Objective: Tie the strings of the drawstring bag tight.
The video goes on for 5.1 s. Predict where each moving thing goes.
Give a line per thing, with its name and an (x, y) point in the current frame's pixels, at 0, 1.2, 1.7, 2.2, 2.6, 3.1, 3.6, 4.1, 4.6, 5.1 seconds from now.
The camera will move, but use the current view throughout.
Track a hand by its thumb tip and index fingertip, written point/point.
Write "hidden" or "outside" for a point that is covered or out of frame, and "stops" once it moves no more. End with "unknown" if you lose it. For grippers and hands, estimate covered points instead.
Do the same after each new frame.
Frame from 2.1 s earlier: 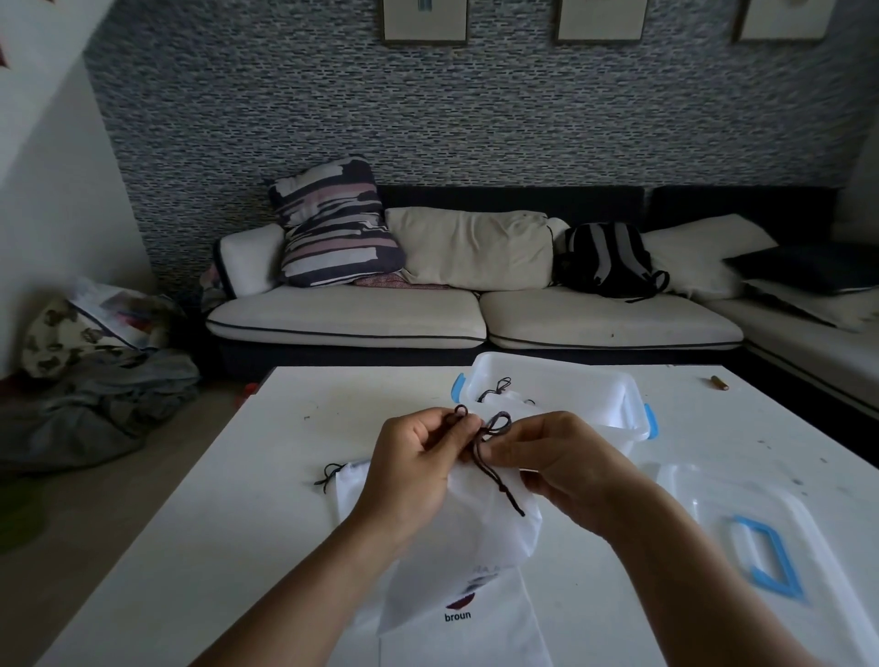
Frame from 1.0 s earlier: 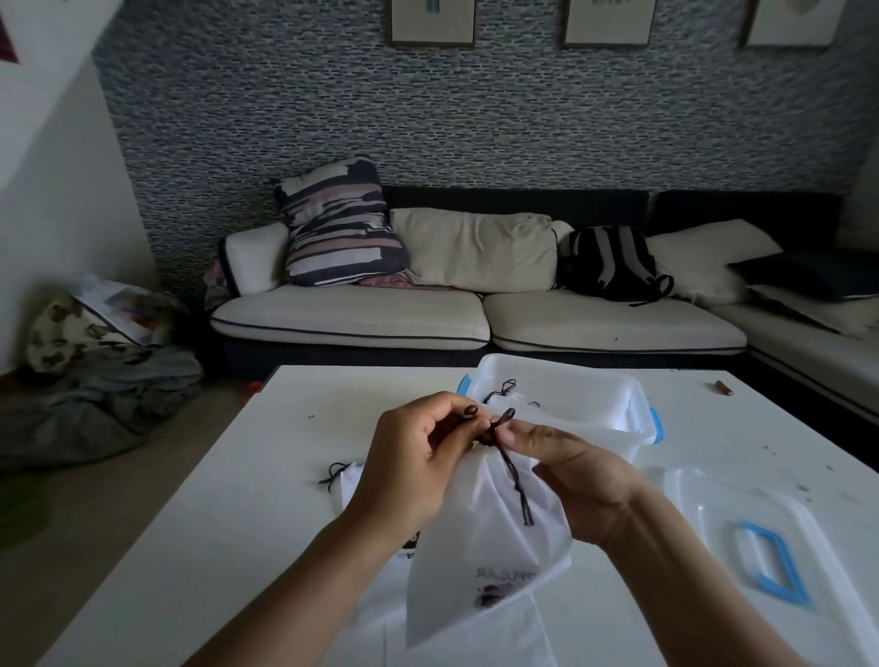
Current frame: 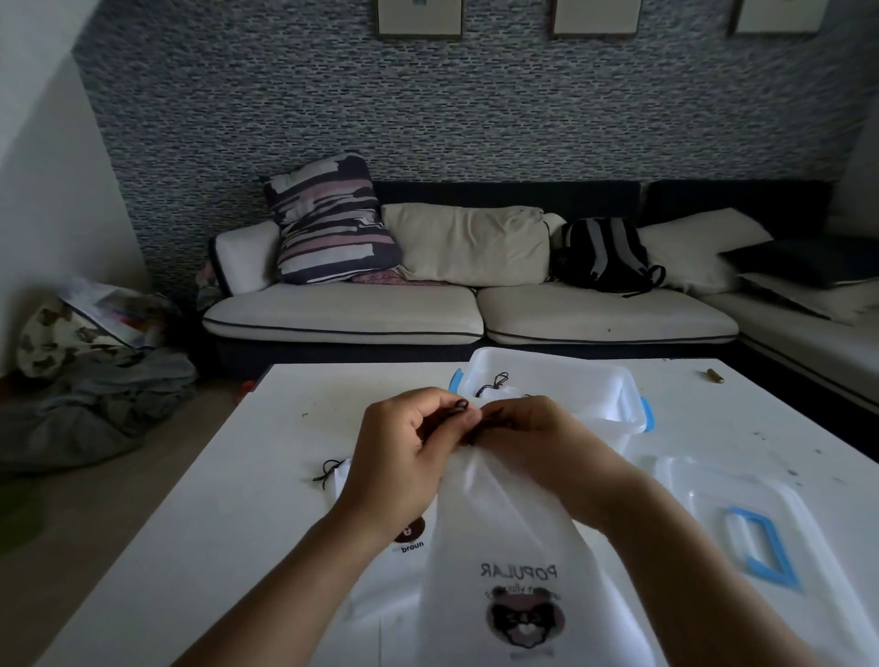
white drawstring bag with bear print: (516, 572) (487, 540) (470, 559) (462, 495) (448, 520) (453, 514) (489, 495) (516, 557) (487, 544) (515, 549)
left hand: (471, 411)/(477, 420) (469, 413)/(472, 418) (460, 414)/(465, 416) (458, 413)/(464, 421) (456, 405)/(465, 416) (459, 411)/(467, 405) (460, 416)/(470, 414) (462, 422)/(476, 423) (466, 420)/(472, 416) (467, 429)/(475, 421)
right hand: (472, 434)/(458, 443) (467, 441)/(454, 447) (472, 441)/(441, 446) (475, 435)/(470, 410) (467, 441)/(459, 428) (460, 431)/(453, 427) (468, 431)/(489, 430) (467, 433)/(448, 415) (483, 441)/(495, 436) (465, 446)/(461, 447)

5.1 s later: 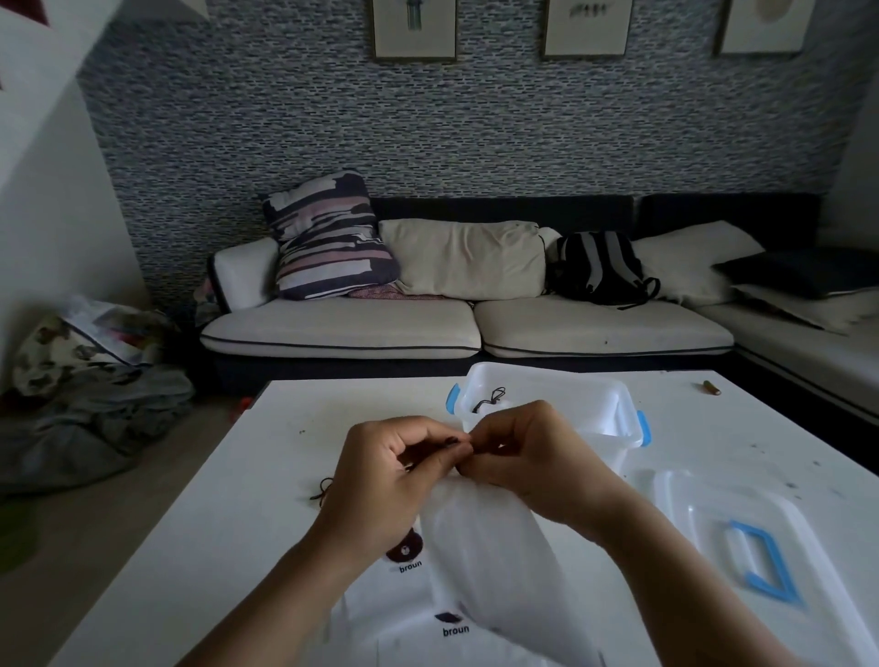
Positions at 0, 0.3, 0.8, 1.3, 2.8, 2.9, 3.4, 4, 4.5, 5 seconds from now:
white drawstring bag with bear print: (511, 569) (466, 580) (506, 531) (504, 535) (488, 527) (485, 530) (461, 532) (465, 509) (468, 507) (492, 542)
left hand: (463, 449)/(470, 440) (466, 450)/(469, 442) (460, 444)/(463, 435) (455, 440)/(468, 430) (452, 442)/(466, 439) (456, 444)/(467, 436) (453, 445)/(460, 435) (453, 433)/(472, 434) (449, 441)/(457, 437) (415, 471)/(417, 445)
right hand: (460, 465)/(456, 466) (462, 472)/(470, 471) (490, 426)/(479, 433) (488, 425)/(467, 406) (473, 427)/(474, 452) (466, 430)/(464, 454) (453, 430)/(451, 450) (467, 424)/(460, 440) (467, 433)/(461, 449) (463, 434)/(455, 452)

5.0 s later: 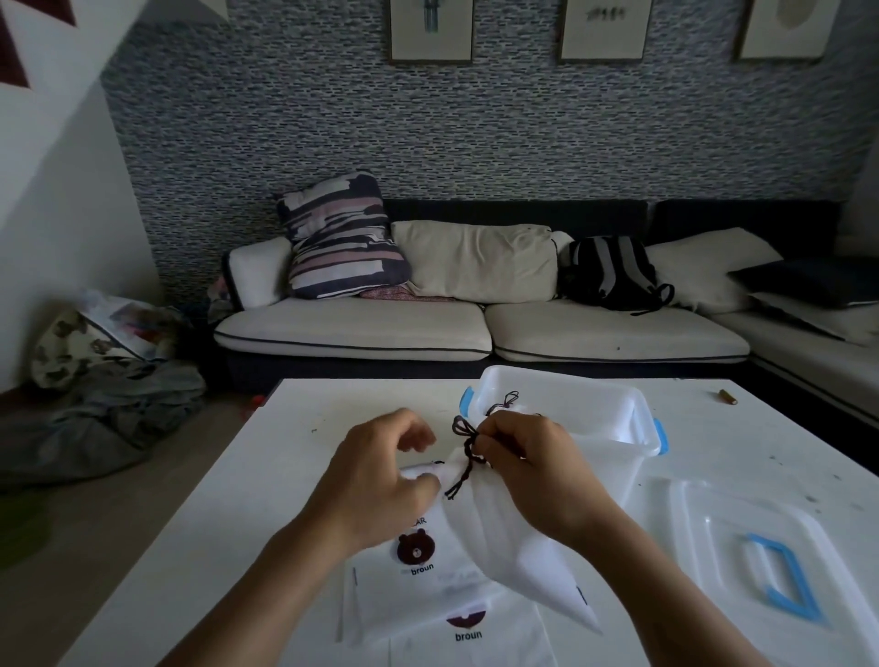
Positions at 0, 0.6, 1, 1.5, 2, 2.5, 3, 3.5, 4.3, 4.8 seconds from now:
white drawstring bag with bear print: (511, 547) (508, 532) (520, 531) (520, 544) (512, 518) (550, 590) (544, 584) (541, 566) (540, 548) (525, 497)
left hand: (433, 473)/(436, 448) (480, 448)/(485, 429) (464, 442)/(477, 436) (474, 445)/(484, 416) (467, 445)/(489, 446) (478, 470)/(494, 471) (497, 457)/(504, 464) (478, 443)/(487, 433) (441, 411)/(449, 413) (440, 416)/(455, 421)
right hand: (482, 438)/(474, 456) (481, 437)/(475, 460) (484, 436)/(483, 451) (487, 439)/(490, 456) (483, 428)/(471, 421) (490, 465)/(483, 462) (489, 437)/(484, 466) (488, 427)/(483, 460) (513, 417)/(493, 406) (532, 414)/(516, 396)

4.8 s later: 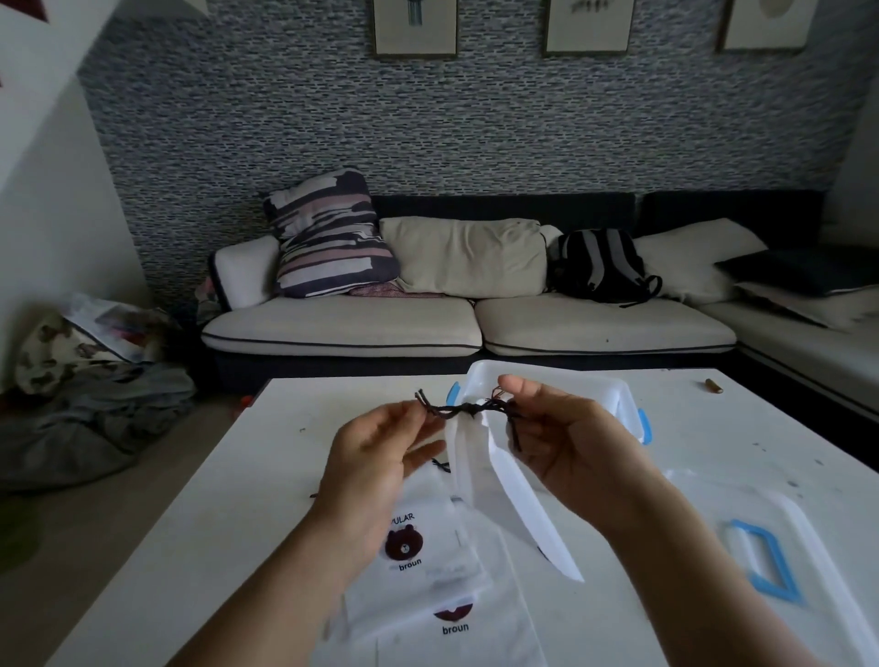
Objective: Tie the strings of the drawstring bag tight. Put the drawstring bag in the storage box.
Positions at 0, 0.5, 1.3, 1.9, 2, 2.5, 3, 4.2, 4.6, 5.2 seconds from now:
white drawstring bag with bear print: (503, 490) (520, 496) (537, 420) (549, 414) stops
white drawstring bag with bear print: (404, 545) (404, 545) (401, 521) (399, 534) (400, 534) (396, 564) (410, 570) (455, 603) (496, 556) (494, 528)
left hand: (419, 412)/(434, 416) (414, 413)/(435, 416) (408, 466)/(383, 436) (390, 524)/(360, 480) (393, 506)/(365, 474) (359, 498)/(385, 463) (404, 513)/(379, 505) (427, 412)/(432, 408) (439, 452)/(433, 463) (389, 430)/(404, 428)
right hand: (511, 407)/(494, 389) (449, 491)/(468, 409) (526, 428)/(533, 431) (526, 396)/(543, 393) (501, 379)/(510, 373) (485, 531)/(510, 539) (460, 527)/(486, 512) (513, 451)/(511, 391) (536, 412)/(500, 438) (543, 400)/(537, 400)

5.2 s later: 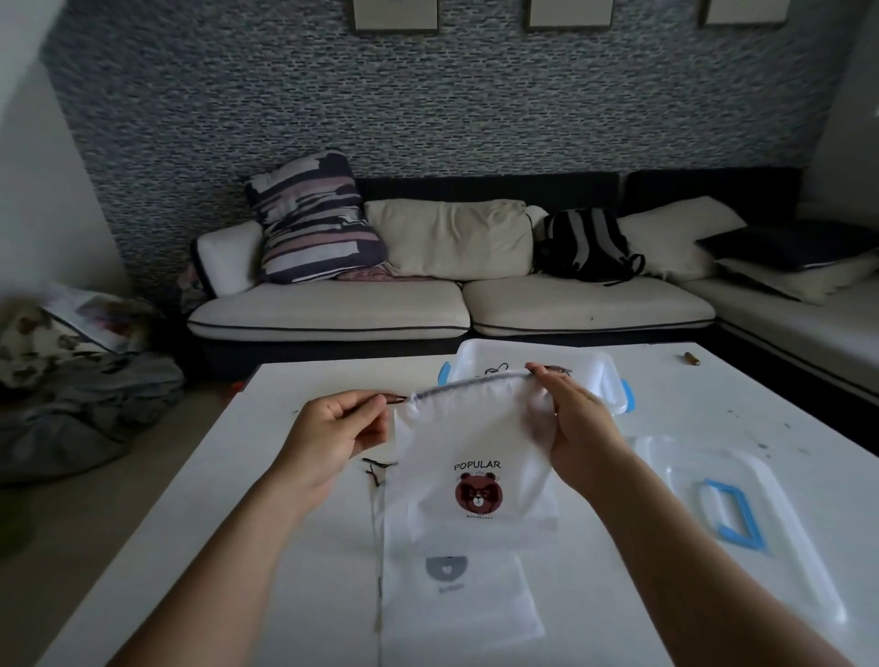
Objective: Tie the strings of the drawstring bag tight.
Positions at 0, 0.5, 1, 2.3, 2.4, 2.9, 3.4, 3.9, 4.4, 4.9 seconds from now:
white drawstring bag with bear print: (477, 470) (459, 504) (405, 496) (442, 465) (438, 457) (423, 457) (432, 540) (439, 552) (448, 566) (441, 540)
left hand: (381, 404)/(395, 402) (374, 409)/(379, 392) (389, 415)/(395, 401) (318, 373)/(323, 392) (283, 372)/(284, 386) (266, 373)/(265, 382) (409, 390)/(399, 353) (459, 436)/(478, 463) (464, 417)/(476, 445) (414, 398)/(439, 403)
right hand: (526, 371)/(520, 371) (552, 371)/(541, 379) (474, 539)/(483, 508) (567, 370)/(572, 394) (589, 364)/(598, 378) (604, 358)/(607, 379) (500, 384)/(498, 362) (453, 411)/(447, 412) (469, 387)/(450, 413) (473, 416)/(475, 432)

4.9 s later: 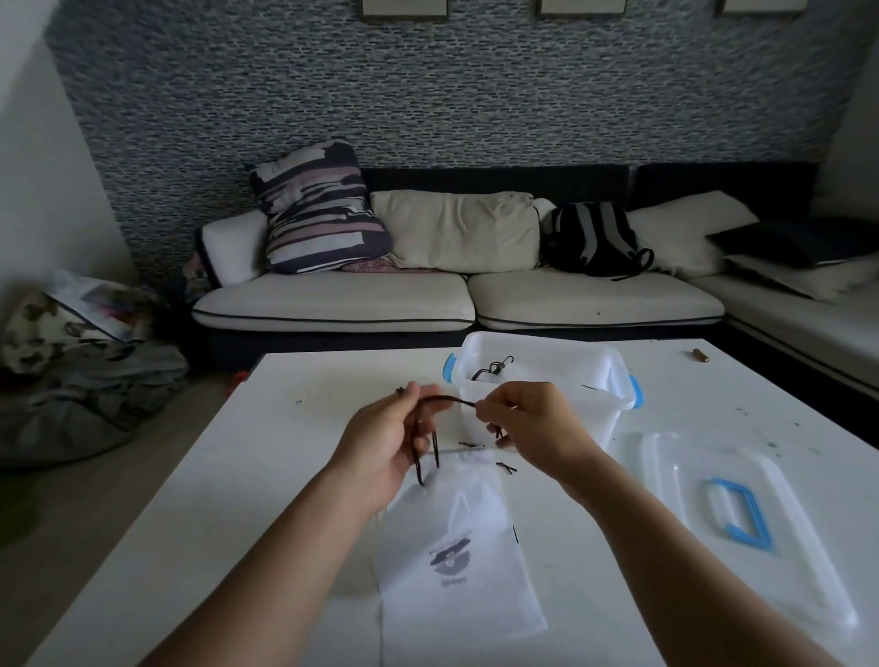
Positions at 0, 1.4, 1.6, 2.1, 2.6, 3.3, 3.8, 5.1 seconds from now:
white drawstring bag with bear print: (445, 534) (445, 510) (426, 504) (439, 503) (483, 557) (481, 544) (440, 566) (440, 578)
left hand: (419, 389)/(445, 394) (418, 368)/(450, 384) (388, 359)/(417, 381) (363, 373)/(382, 405) (423, 466)/(397, 457) (455, 447)/(458, 482) (444, 426)/(471, 457) (457, 447)/(475, 475)
right hand: (479, 409)/(481, 424) (460, 400)/(444, 426) (496, 368)/(498, 393) (434, 468)/(465, 469) (454, 473)/(477, 502) (488, 436)/(528, 454) (455, 441)/(451, 433) (467, 443)/(462, 445)

